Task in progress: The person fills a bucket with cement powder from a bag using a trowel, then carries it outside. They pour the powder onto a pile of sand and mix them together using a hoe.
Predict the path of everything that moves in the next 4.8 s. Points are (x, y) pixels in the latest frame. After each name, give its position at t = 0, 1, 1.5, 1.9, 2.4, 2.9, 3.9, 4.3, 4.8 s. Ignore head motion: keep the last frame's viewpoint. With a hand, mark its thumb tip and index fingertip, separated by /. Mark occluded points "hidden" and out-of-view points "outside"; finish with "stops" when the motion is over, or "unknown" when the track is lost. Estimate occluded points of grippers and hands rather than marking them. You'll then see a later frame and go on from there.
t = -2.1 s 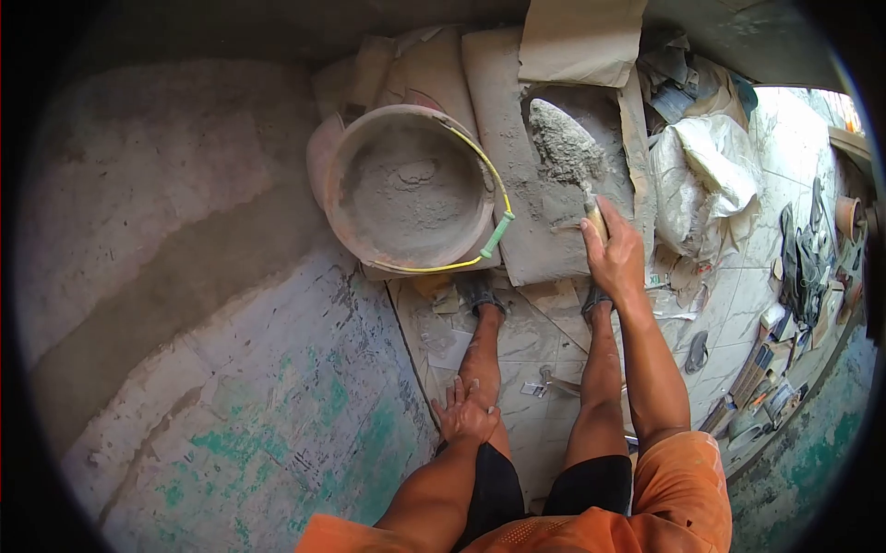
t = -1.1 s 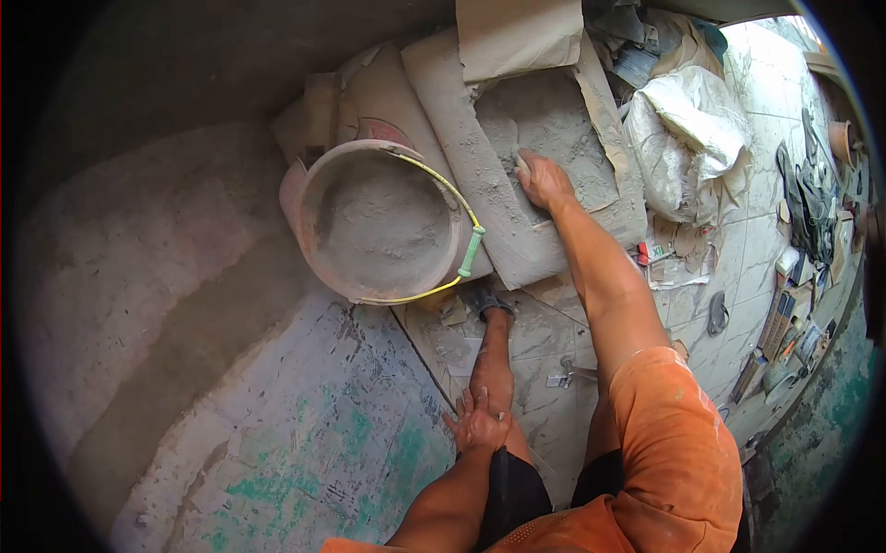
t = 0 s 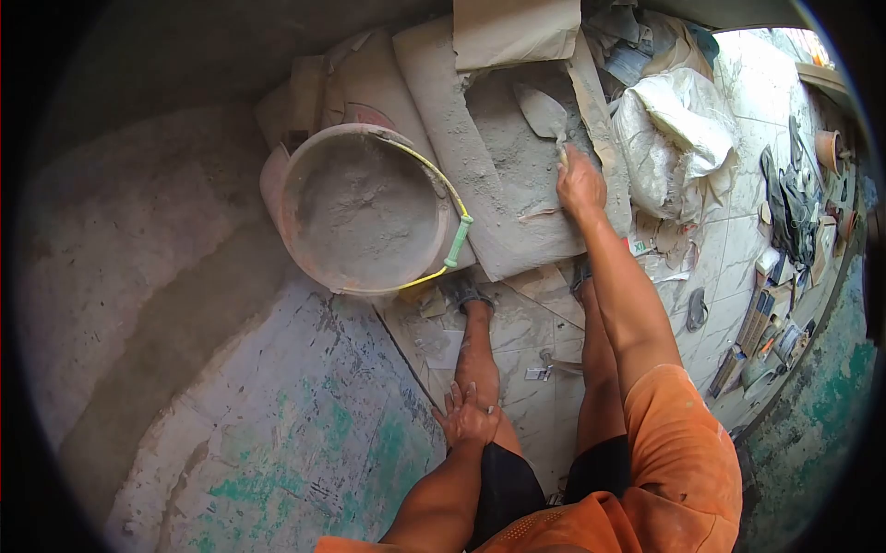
metal trowel with wooden handle: (547, 119) (505, 133) (576, 132) (569, 179) (538, 205) (540, 147) (515, 115) (501, 123) (431, 191)
right hand: (561, 166)/(566, 145) (534, 207)/(540, 170) (583, 181)/(590, 167) (570, 193)/(578, 186) (547, 213)/(553, 210) (572, 192)/(576, 176) (527, 147)/(534, 132) (522, 159)/(527, 144) (498, 262)/(498, 224)

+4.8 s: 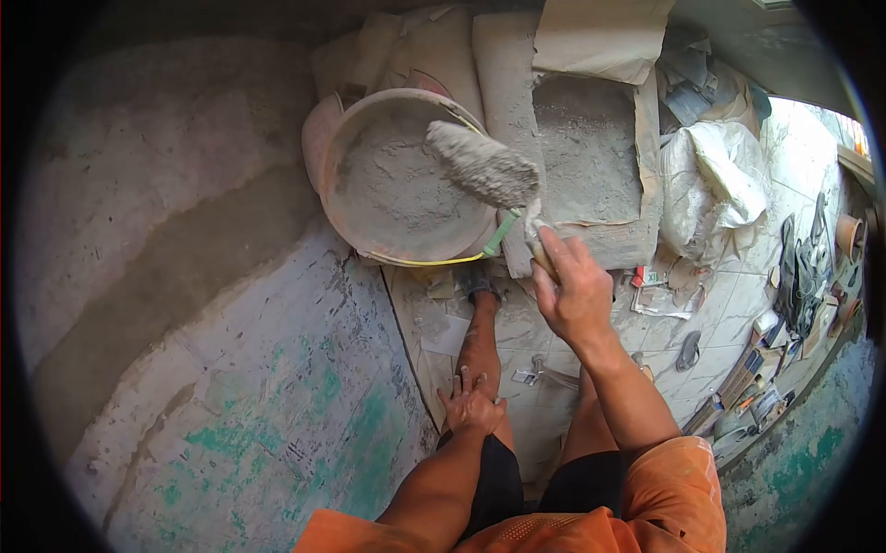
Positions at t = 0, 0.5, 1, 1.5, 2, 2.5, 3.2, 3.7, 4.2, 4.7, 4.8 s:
metal trowel with wooden handle: (496, 177) (587, 131) (548, 156) (554, 151) (580, 151) (598, 135) (544, 133) (539, 136) (599, 134) (547, 117) (580, 121)
left hand: (500, 401)/(480, 375) (499, 401)/(478, 375) (504, 403)/(484, 375) (509, 403)/(488, 375) (494, 401)/(473, 373) (483, 402)/(462, 373) (496, 399)/(475, 371) (500, 397)/(479, 368) (498, 398)/(477, 369) (484, 398)/(465, 371) (484, 399)/(465, 371)
right hand: (544, 261)/(553, 225) (594, 168)/(604, 157) (558, 185)/(562, 172) (569, 182)/(569, 168) (598, 232)/(608, 198) (597, 177)/(609, 162) (551, 161)/(555, 150) (548, 160)/(547, 154) (614, 190)/(619, 171) (569, 198)/(575, 166) (601, 180)/(608, 159)

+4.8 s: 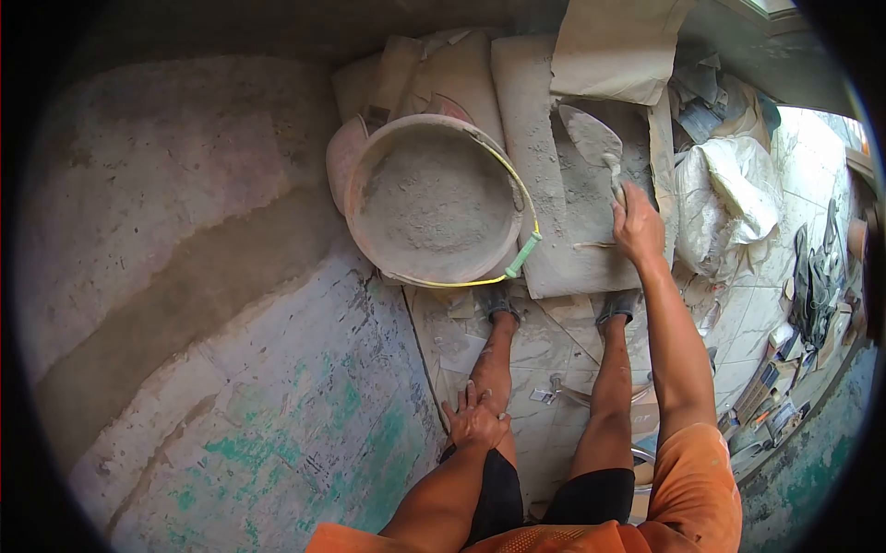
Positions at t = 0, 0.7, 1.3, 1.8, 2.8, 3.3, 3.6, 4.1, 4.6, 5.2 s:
metal trowel with wooden handle: (597, 144) (574, 190) (537, 173) (582, 133) (591, 196) (616, 165) (599, 221) (556, 165) (606, 164) (625, 170)
left hand: (503, 416)/(485, 389) (513, 414)/(494, 386) (510, 418)/(491, 391) (506, 417)/(486, 390) (512, 417)/(493, 391) (517, 421)/(499, 396) (517, 423)/(499, 399) (513, 418)/(492, 393) stops
right hand: (617, 202)/(624, 181) (593, 210)/(594, 200) (589, 243)/(595, 209) (609, 166)/(603, 155) (635, 212)/(620, 209) (630, 202)/(639, 196) (607, 234)/(610, 231) (563, 191)/(559, 190) (625, 221)/(627, 208) (635, 233)/(644, 213)

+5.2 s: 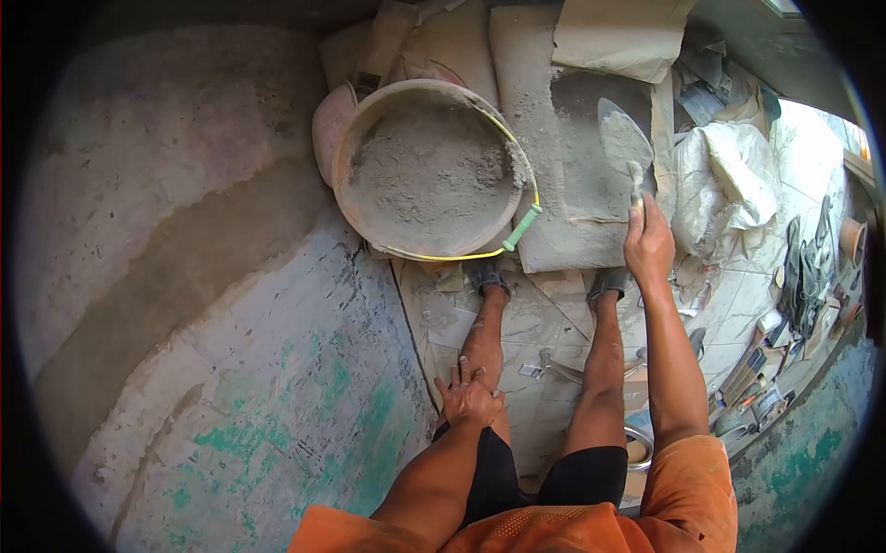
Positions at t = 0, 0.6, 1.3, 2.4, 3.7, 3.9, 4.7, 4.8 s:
metal trowel with wooden handle: (627, 147) (561, 135) (518, 159) (577, 163) (646, 193) (641, 206) (609, 213) (615, 196)
right hand: (635, 210)/(644, 191) (572, 157)/(576, 148) (554, 240)/(567, 208) (606, 188)/(605, 177) (660, 227)/(669, 224) (637, 227)/(645, 230) (610, 224)/(616, 223) (623, 235)/(625, 221)

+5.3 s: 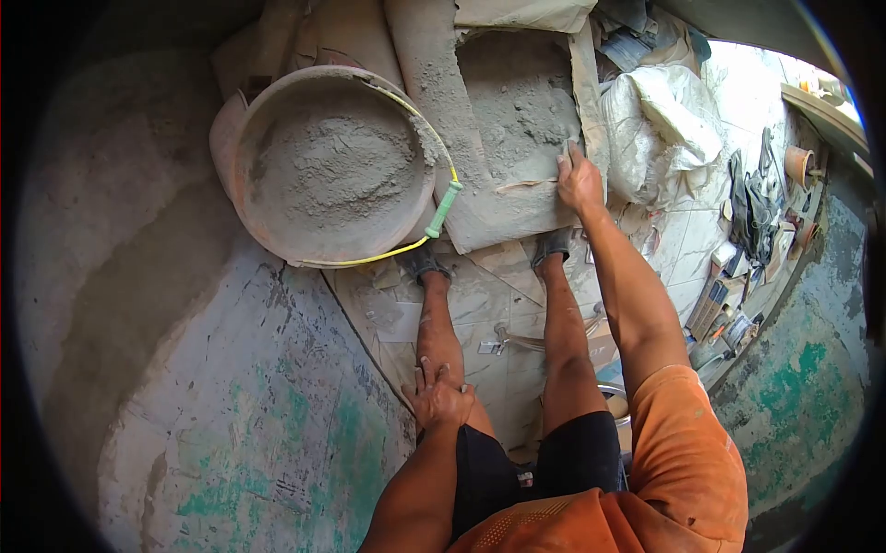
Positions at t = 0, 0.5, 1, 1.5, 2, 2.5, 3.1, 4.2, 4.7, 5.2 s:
metal trowel with wooden handle: (566, 140) (486, 149) (519, 99) (388, 134) (522, 65) (475, 91) (419, 116) (502, 157) (530, 108) (474, 84)
right hand: (560, 156)/(569, 141) (495, 171)/(497, 153) (536, 159)/(538, 140) (446, 233)/(441, 189) (529, 111)/(540, 100) (495, 129)/(499, 121) (484, 219)/(486, 176) (525, 176)/(525, 163) (556, 169)/(561, 148) (510, 191)/(517, 149)

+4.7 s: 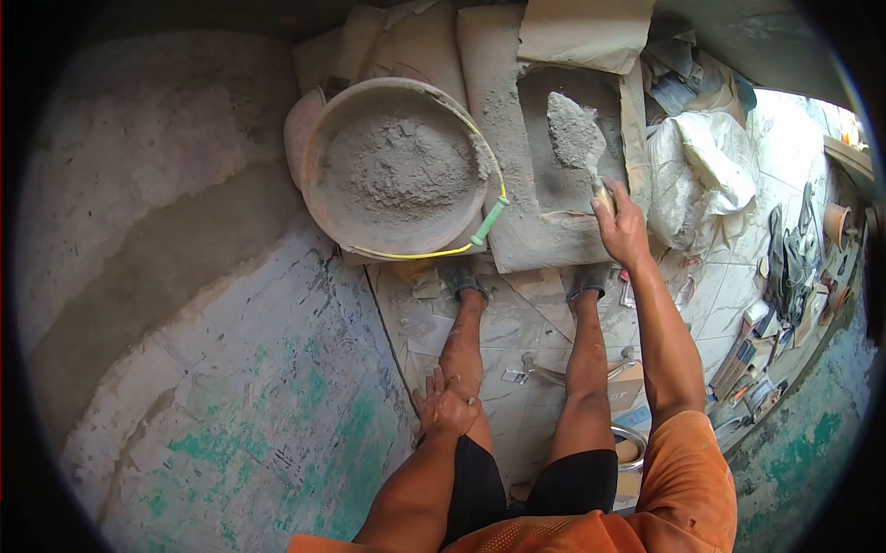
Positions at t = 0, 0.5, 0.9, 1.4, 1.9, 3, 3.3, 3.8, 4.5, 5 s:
metal trowel with wooden handle: (577, 141) (526, 112) (573, 106) (544, 122) (504, 161) (385, 199) (409, 149) (475, 187) (367, 171) (475, 117)
left hand: (473, 401)/(453, 375) (474, 403)/(454, 379) (477, 406)/(458, 381) (478, 402)/(457, 377) (471, 400)/(447, 372) (403, 388)/(386, 359) (393, 390)/(378, 358) (402, 364)/(390, 320) (473, 300)/(462, 251) (505, 283)/(483, 247)
right hand: (596, 200)/(603, 181) (548, 210)/(558, 172) (577, 147)/(589, 132) (557, 164)/(563, 149) (525, 259)/(540, 218) (444, 263)/(429, 228) (451, 241)/(445, 198) (518, 282)/(519, 243) (413, 249)/(415, 221) (531, 355)/(563, 274)

